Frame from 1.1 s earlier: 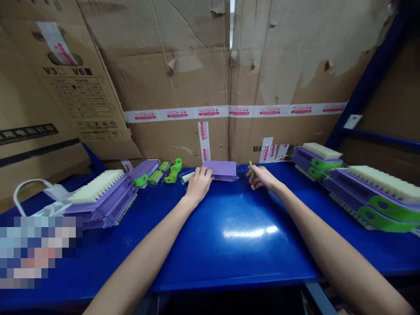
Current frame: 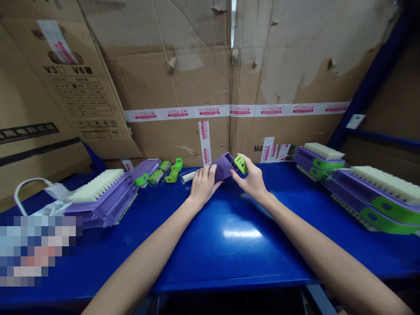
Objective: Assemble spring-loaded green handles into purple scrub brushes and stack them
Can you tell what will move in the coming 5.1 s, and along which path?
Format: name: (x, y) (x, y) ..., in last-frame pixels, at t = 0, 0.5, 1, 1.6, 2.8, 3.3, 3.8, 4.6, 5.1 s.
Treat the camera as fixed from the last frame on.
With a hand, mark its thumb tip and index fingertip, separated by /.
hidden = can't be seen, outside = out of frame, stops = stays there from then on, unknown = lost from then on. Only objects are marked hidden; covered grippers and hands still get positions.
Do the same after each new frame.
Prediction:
purple scrub brush with white bristles: (222, 167) (219, 171) (218, 169) (219, 169) (220, 170) (219, 170) (221, 171) (227, 176) (226, 176)
green plastic handle: (241, 165) (225, 183) (227, 177) (219, 177) (217, 176) (216, 176) (219, 177) (225, 182) (224, 183)
small white insert with wires: (188, 177) (188, 177) (188, 177) (188, 177) (188, 177) (188, 177) (188, 177) (195, 174) (199, 172)
left hand: (220, 180)/(216, 164) (214, 177)/(213, 161) (213, 175)/(212, 165) (212, 177)/(213, 167) (214, 179)/(214, 166) (213, 179)/(213, 166) (214, 179)/(214, 166) (200, 175)/(197, 167) (200, 161)/(196, 163)
right hand: (232, 171)/(236, 154) (231, 182)/(218, 173) (230, 182)/(224, 167) (224, 181)/(221, 173) (226, 181)/(218, 178) (226, 182)/(220, 181) (225, 184)/(221, 171) (235, 182)/(228, 161) (234, 182)/(227, 162)

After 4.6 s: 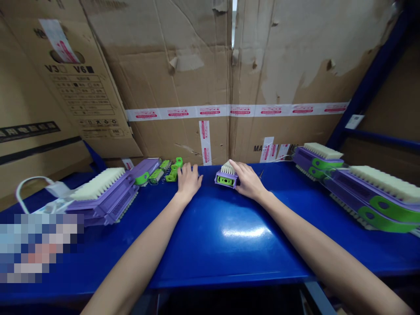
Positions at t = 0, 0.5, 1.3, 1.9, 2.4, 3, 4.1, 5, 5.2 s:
small white insert with wires: (195, 173) (199, 171) (194, 171) (208, 175) (204, 174) (206, 173) (210, 176) stops
left hand: (200, 174)/(197, 166) (200, 160)/(196, 162) (198, 166)/(193, 167) (222, 172)/(213, 175) (218, 172)/(209, 174) (222, 174)/(210, 170) (214, 172)/(208, 168) (213, 175)/(208, 171) (213, 176)/(208, 171)

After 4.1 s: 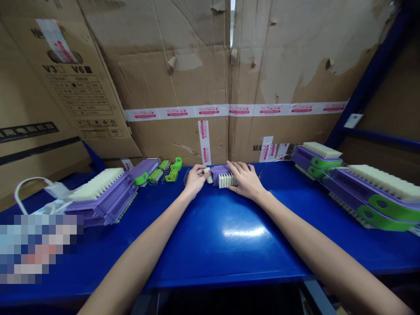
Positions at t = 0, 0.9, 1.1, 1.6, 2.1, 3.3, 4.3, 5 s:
left hand: (213, 172)/(207, 168) (212, 174)/(208, 170) (212, 175)/(208, 171) (212, 175)/(208, 172) (215, 178)/(210, 174) (211, 167)/(215, 170) (215, 170)/(216, 171) (213, 162)/(214, 169)

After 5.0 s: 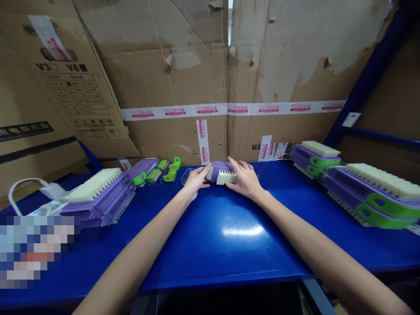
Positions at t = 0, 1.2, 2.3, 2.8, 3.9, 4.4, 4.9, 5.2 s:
left hand: (211, 162)/(213, 168) (205, 178)/(200, 172) (209, 168)/(206, 167) (212, 171)/(205, 167) (215, 182)/(208, 165) (216, 174)/(209, 169) stops
right hand: (227, 182)/(228, 158) (226, 184)/(224, 161) (228, 182)/(228, 160) (229, 182)/(227, 161) (235, 164)/(238, 154) (236, 166)/(234, 161) stops

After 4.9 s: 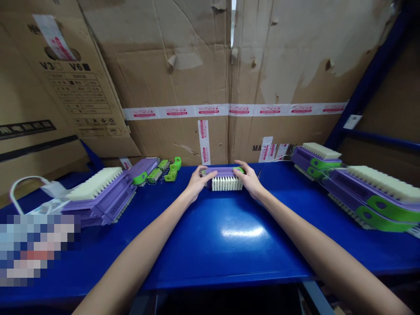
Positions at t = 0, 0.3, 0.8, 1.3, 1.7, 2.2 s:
purple scrub brush with white bristles: (225, 178) (226, 178) (226, 176) (228, 175) (219, 172) (210, 173)
green plastic handle: (239, 171) (239, 171) (243, 169) (241, 185) (225, 183) (211, 186)
left hand: (217, 172)/(210, 170) (217, 171)/(210, 169) (207, 164)/(202, 166) (208, 163)/(200, 166) (216, 166)/(205, 165) (216, 179)/(202, 166)
right hand: (234, 169)/(233, 161) (234, 168)/(233, 162) (234, 165)/(237, 163) (240, 164)/(242, 169) (234, 170)/(234, 170) (222, 174)/(218, 175)

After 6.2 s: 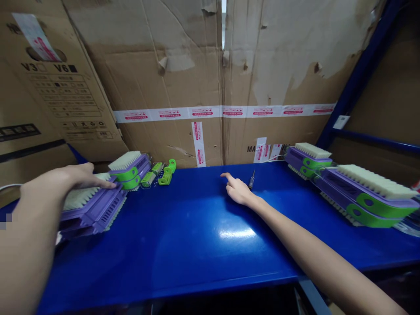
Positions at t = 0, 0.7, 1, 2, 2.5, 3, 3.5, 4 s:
purple scrub brush with white bristles: (89, 201) (120, 177) (192, 180) (207, 172) stops
green plastic handle: (165, 179) (165, 179) (165, 179) (165, 179) (165, 179) (161, 180) (187, 180) (219, 180)
left hand: (114, 182)/(96, 171) (140, 167)/(131, 150) (204, 180)/(200, 161) (200, 175)/(198, 162) (202, 176)/(204, 165) (177, 181)/(177, 174) (187, 180)/(191, 174) (220, 181)/(221, 180)
right hand: (229, 187)/(220, 176) (229, 187)/(220, 175) (229, 186)/(221, 175) (232, 185)/(223, 168) (233, 184)/(226, 165) (233, 184)/(226, 166) (233, 184)/(225, 166) (226, 180)/(223, 171)

